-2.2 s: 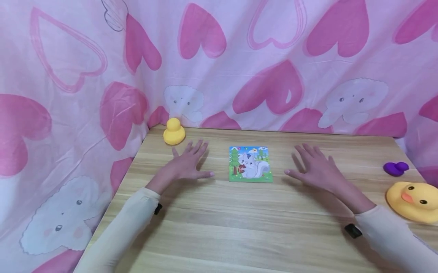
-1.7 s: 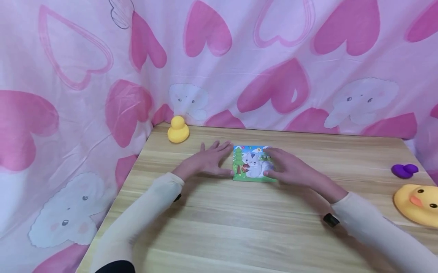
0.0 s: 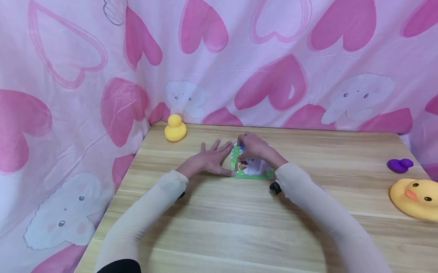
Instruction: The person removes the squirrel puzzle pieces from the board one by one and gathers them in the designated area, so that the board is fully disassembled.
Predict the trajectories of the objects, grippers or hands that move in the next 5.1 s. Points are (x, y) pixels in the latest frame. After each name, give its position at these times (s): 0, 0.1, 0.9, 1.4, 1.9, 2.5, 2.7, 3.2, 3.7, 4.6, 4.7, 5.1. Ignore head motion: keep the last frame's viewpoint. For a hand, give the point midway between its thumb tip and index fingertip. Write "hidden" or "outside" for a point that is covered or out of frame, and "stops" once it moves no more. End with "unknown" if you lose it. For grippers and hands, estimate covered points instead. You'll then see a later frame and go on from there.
puzzle piece with green treetop: (239, 150) (239, 150) (239, 149) (240, 149) (265, 142) (286, 150) stops
right hand: (239, 154) (239, 153) (238, 152) (241, 149) (267, 143) (288, 149) (288, 151) (278, 145) (253, 151) stops

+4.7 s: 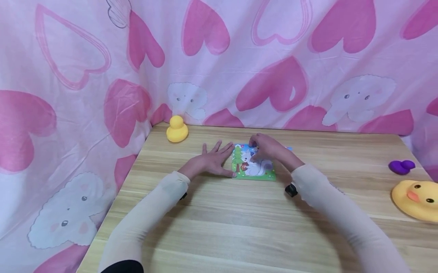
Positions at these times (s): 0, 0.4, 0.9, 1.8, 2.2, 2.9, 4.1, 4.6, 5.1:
puzzle piece with blue sky and squirrel ears: (253, 151) (251, 150) (251, 150) (295, 147) (303, 152) stops
right hand: (251, 153) (252, 152) (253, 151) (297, 148) (306, 153) (296, 151) (264, 154) stops

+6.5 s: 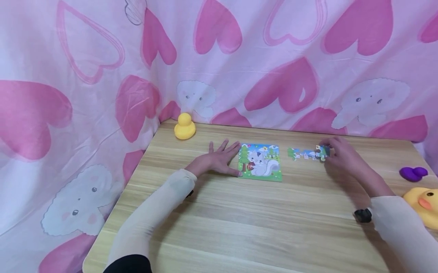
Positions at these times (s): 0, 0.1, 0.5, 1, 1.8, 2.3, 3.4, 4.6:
right hand: (326, 152) (327, 153) (331, 157) (329, 154) (279, 151) (254, 161) (247, 163) (254, 158)

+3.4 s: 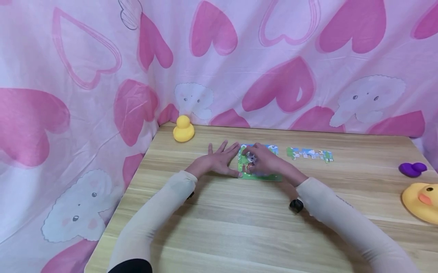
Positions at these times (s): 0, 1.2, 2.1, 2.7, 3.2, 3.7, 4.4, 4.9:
puzzle piece with tree and acorn top: (247, 160) (250, 157) (296, 165) (296, 166) hidden hidden hidden hidden
right hand: (246, 163) (253, 158) (296, 167) (296, 168) (274, 163) (259, 163) (259, 160) (260, 159)

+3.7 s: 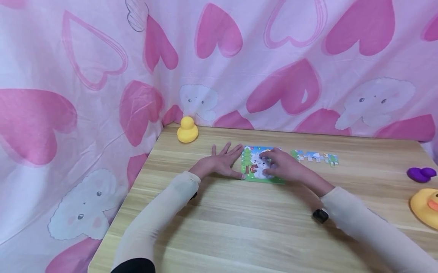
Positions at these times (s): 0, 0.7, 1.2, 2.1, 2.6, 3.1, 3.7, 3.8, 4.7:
puzzle piece with squirrel face: (263, 164) (262, 164) (263, 162) (305, 162) (318, 170) (317, 171) hidden hidden hidden
right hand: (263, 165) (263, 162) (264, 161) (308, 162) (321, 171) (320, 171) (296, 168) (288, 167) (273, 166)

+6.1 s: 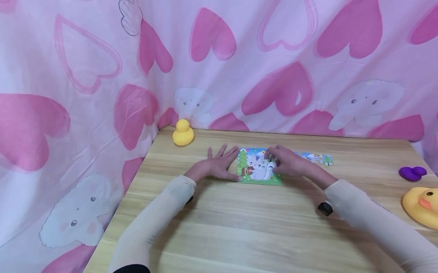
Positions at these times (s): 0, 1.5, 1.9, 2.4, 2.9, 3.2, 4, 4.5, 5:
puzzle piece with squirrel tail: (271, 165) (330, 173) stops
right hand: (270, 165) (331, 176) (332, 177) (320, 168) (280, 167) (258, 173) (248, 173) stops

